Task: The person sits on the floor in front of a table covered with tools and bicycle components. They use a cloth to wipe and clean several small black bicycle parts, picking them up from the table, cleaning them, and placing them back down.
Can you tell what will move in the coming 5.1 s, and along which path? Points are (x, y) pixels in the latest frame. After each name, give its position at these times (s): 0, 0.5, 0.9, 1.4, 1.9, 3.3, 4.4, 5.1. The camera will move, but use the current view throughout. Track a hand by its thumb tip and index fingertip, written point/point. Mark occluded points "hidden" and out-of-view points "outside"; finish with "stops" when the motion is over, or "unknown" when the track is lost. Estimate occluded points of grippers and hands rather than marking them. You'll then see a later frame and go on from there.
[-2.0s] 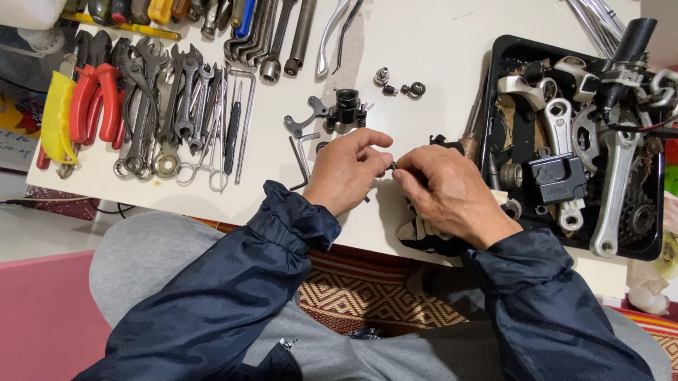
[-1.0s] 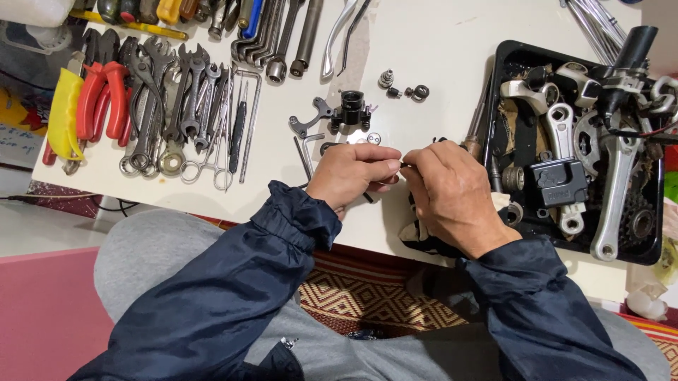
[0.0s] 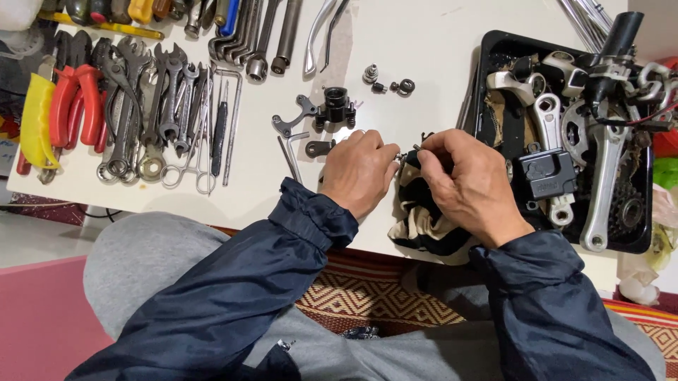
small dark bolt: (410, 157) (412, 157) (410, 153) (411, 151) (409, 154) hidden hidden (372, 161)
left hand: (392, 161)/(391, 155) (385, 152)/(384, 163) (399, 146)/(405, 146) (407, 146)/(407, 142) (405, 146)/(405, 146) (351, 164)/(354, 174) (363, 155)/(350, 143) (379, 83)/(376, 80)
right hand: (422, 154)/(422, 150) (425, 155)/(423, 153) (421, 153)/(420, 152) (420, 154)/(420, 154) (419, 156)/(416, 155) (412, 157)/(416, 159) (471, 141)/(472, 138) (556, 154)/(563, 149)

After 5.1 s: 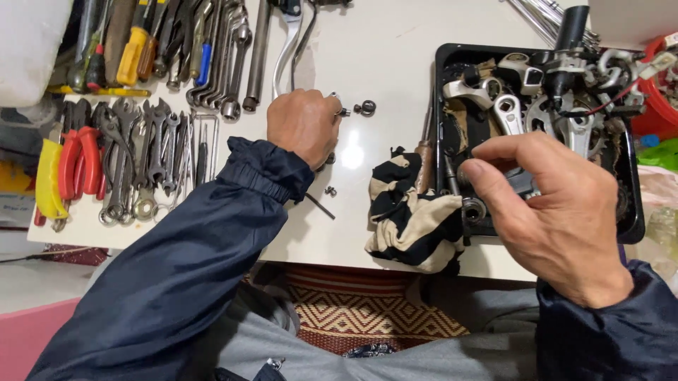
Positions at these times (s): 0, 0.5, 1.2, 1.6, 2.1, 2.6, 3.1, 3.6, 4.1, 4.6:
black and beige striped cloth: (413, 214) (413, 214) (413, 214) (413, 214) (413, 214) (397, 208) (398, 218) (400, 222) stops
small black barrel adjuster: (344, 112) hidden hidden hidden hidden (359, 191) (371, 193) (384, 195) stops
left hand: (333, 116)/(330, 114) (332, 112)/(329, 118) (332, 111)/(328, 118) (330, 115)/(327, 118) (348, 123)/(342, 122) (359, 181)/(361, 183) (364, 191)/(367, 180) (372, 196)/(378, 186) (373, 195)/(382, 185) (377, 201)/(385, 192)
right hand: (474, 165)/(480, 158) (466, 163)/(476, 156) (452, 171)/(464, 168) (450, 175)/(463, 169) (409, 211)/(430, 193) (414, 194)/(425, 193) (396, 200)/(378, 187) (398, 198)/(393, 188) (392, 202)/(389, 191) (396, 197)/(393, 192)

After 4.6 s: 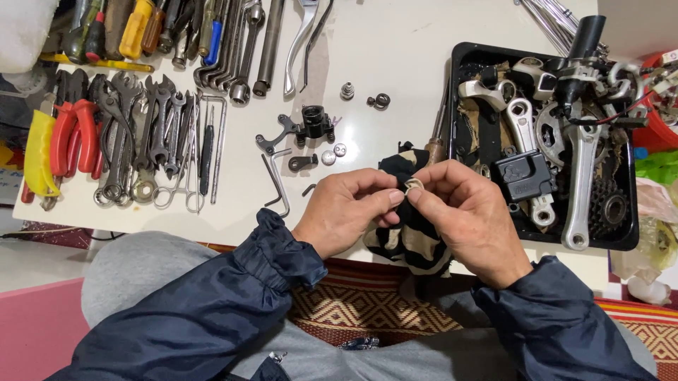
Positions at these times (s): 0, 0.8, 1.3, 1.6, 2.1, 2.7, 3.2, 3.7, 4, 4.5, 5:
black and beige striped cloth: (411, 220) (406, 218) (399, 218) (393, 220) (386, 217) (387, 218) (394, 218) (388, 220) (375, 217) (388, 218) (376, 218)
left hand: (392, 196)/(400, 187) (391, 183)/(397, 180) (397, 199)/(402, 194) (389, 193)/(398, 197) (385, 199)/(391, 207) (384, 192)/(390, 199) (390, 199)/(395, 192) (393, 196)/(401, 202) (390, 195)/(398, 208) (392, 192)/(400, 202) (394, 199)/(398, 210)
right hand: (414, 193)/(411, 187) (425, 184)/(423, 176) (418, 193)/(416, 190) (411, 192)/(411, 190) (405, 202)/(402, 198) (423, 200)/(420, 187) (428, 195)/(424, 186) (425, 198)/(422, 190) (417, 202)/(415, 189) (431, 192)/(429, 186) (415, 204)/(416, 195)

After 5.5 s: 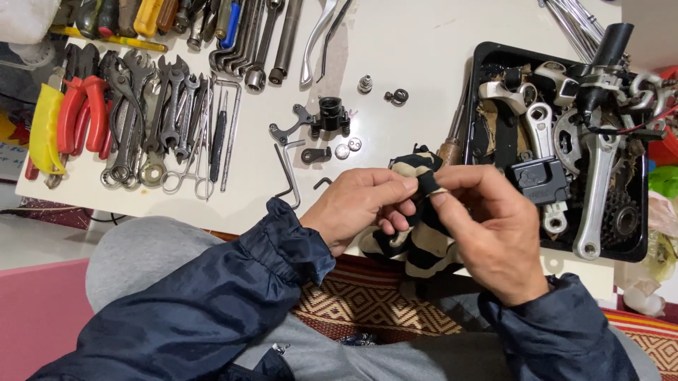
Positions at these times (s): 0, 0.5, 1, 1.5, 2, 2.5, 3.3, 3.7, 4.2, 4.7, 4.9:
left hand: (409, 185)/(414, 199) (412, 195)/(416, 207) (412, 203)/(414, 206) (406, 186)/(416, 199) (411, 196)/(422, 199) (410, 196)/(420, 198) (408, 187)/(419, 184) (413, 178)/(418, 195) (408, 186)/(422, 179) (407, 189)/(420, 179) (410, 194)/(423, 182)
right hand: (437, 203)/(436, 184) (436, 206)/(433, 196) (433, 203)/(433, 194) (446, 197)/(444, 183) (448, 194)/(449, 181) (435, 200)/(434, 187) (429, 209)/(427, 199) (425, 212)/(422, 202) (436, 198)/(433, 187) (430, 200)/(428, 188) (435, 197)/(433, 188)

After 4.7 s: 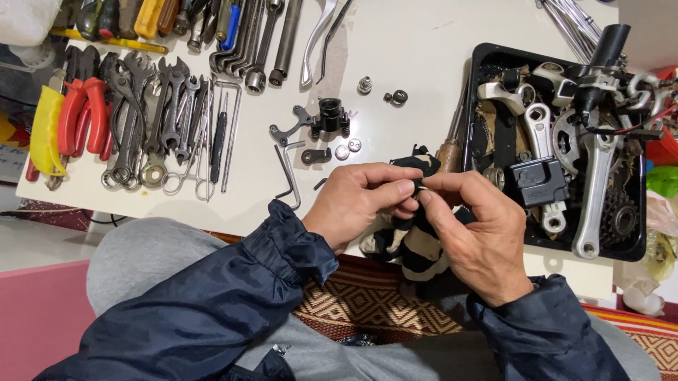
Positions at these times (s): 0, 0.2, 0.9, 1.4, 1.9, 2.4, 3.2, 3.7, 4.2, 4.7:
black and beige striped cloth: (416, 222) (416, 222) (414, 222) (414, 223) (413, 223) (414, 223) (419, 221) (421, 222) (414, 221) (444, 202)
left hand: (405, 188)/(418, 178) (408, 193)/(421, 181) (409, 195)/(422, 178) (409, 193)/(422, 174) (412, 198)/(423, 177) (410, 194)/(421, 181) (408, 190)/(423, 187) (408, 196)/(416, 190) (398, 198)/(407, 205) (340, 151)/(343, 147)
right hand: (428, 199)/(426, 187) (433, 196)/(431, 187) (433, 196)/(432, 188) (433, 196)/(434, 186) (434, 194)/(434, 187) (435, 196)/(435, 189) (445, 189)/(446, 180) (434, 197)/(436, 184) (429, 210)/(419, 192) (523, 176)/(538, 151)

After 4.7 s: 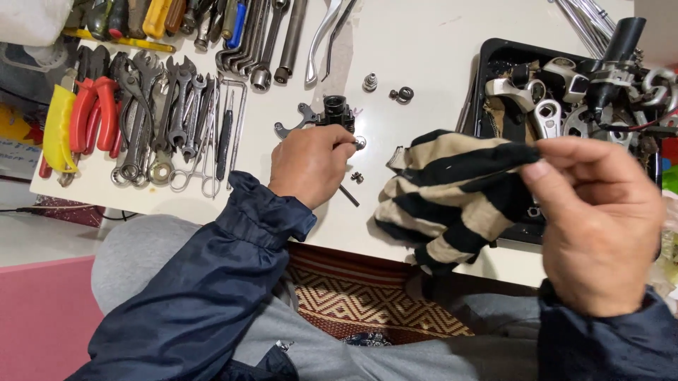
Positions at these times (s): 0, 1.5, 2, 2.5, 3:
black and beige striped cloth: (450, 199) (479, 197) (487, 194) (495, 191) (491, 186)
left hand: (346, 149)/(349, 145) (356, 142)/(350, 137) (367, 82)/(365, 77) (375, 92)/(375, 84) (381, 94)/(378, 91)
right hand: (532, 172)/(548, 147) (549, 178)/(559, 155) (549, 176)/(552, 154) stops

